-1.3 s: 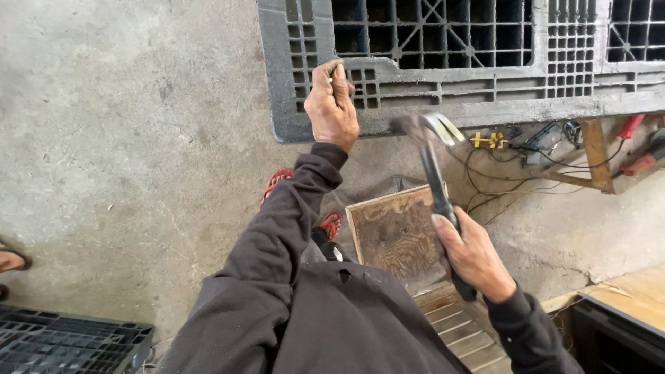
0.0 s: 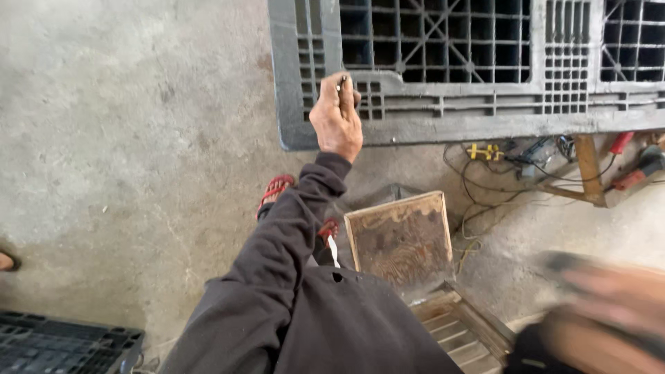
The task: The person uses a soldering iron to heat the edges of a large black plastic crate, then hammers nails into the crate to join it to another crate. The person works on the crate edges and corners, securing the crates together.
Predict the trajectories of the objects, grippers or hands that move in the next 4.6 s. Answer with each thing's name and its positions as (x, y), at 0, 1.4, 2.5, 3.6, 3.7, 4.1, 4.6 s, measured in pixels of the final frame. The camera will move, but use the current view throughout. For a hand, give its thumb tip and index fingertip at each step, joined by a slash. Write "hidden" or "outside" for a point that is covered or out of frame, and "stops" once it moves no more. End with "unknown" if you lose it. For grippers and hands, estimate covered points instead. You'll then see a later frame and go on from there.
claw hammer with black grip: (566, 265) (350, 221) (369, 215) (358, 214) (359, 214) (361, 217) (368, 228)
bunch of dark nails: (340, 85) (259, 178) (320, 133) (324, 138) (324, 139) (328, 145) (333, 149)
left hand: (348, 82)/(348, 77) (266, 154)/(281, 154) (345, 146)/(342, 140) (343, 149)/(343, 140) (343, 149)/(343, 140) (343, 154)/(343, 145) (346, 158)/(349, 149)
right hand: (562, 265)/(544, 263) (329, 250)/(329, 253) (350, 238)/(348, 243) (341, 240)/(338, 246) (342, 240)/(338, 246) (344, 251)/(341, 254) (353, 270)/(354, 271)

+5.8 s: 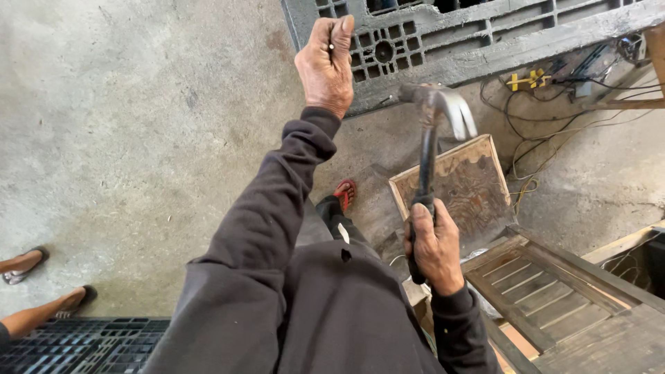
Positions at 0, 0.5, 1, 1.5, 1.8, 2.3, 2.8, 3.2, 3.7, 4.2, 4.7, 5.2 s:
claw hammer with black grip: (427, 171) (533, 193) (523, 140) (501, 170) (658, 259) (644, 260) (411, 165) (398, 211) (352, 233) (346, 206) (327, 202) (277, 208)
bunch of dark nails: (330, 48) (319, 45) (322, 42) (318, 36) (315, 37) (315, 31) (301, 34) (294, 43) (285, 54) (278, 63) (283, 127) (283, 95)
left hand: (350, 16)/(349, 35) (334, 19)/(335, 35) (340, 19)/(320, 21) (323, 25)/(318, 14) (322, 24)/(324, 21) (321, 21)/(315, 2) (302, 10)/(310, 17) outside outside (293, 38)/(304, 43) (291, 103)/(305, 110) (310, 87)/(305, 95)
right hand: (418, 208)/(415, 218) (453, 223)/(446, 220) (471, 222)/(456, 208) (474, 218)/(462, 223) outside/(629, 271) (610, 273)/(572, 261) (414, 197)/(411, 209) (392, 246)/(389, 257) (332, 259)/(324, 265) (316, 236)/(313, 239) (300, 233)/(302, 236) (235, 212)/(228, 214)

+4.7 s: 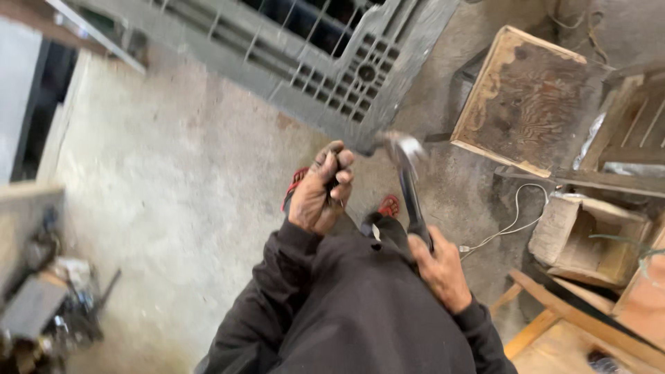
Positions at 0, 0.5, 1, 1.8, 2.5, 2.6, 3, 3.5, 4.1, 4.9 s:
claw hammer with black grip: (410, 197) (378, 233) (370, 242) (394, 199) (376, 189) (389, 187) (360, 254) (345, 238) (375, 194) (386, 210)
bunch of dark nails: (334, 177) (316, 157) (305, 169) (352, 92) (355, 91) (358, 90) (352, 119) (348, 119) (340, 121) (346, 124)
left hand: (324, 156)/(337, 151) (328, 135)/(329, 143) (327, 148)/(320, 159) (370, 97)/(360, 100) (374, 96)/(363, 100) (379, 95)/(369, 98) (367, 134)/(369, 129) (366, 126)/(363, 124) (358, 132)/(350, 131) (365, 137)/(361, 132)
right hand: (412, 238)/(415, 238) (353, 261)/(349, 266) (337, 263)/(336, 265) (392, 222)/(366, 217) (376, 205)/(348, 214) (378, 208)/(353, 216) (328, 271)/(329, 271) (321, 259)/(314, 262) (373, 217)/(346, 223) (369, 232)/(354, 237)

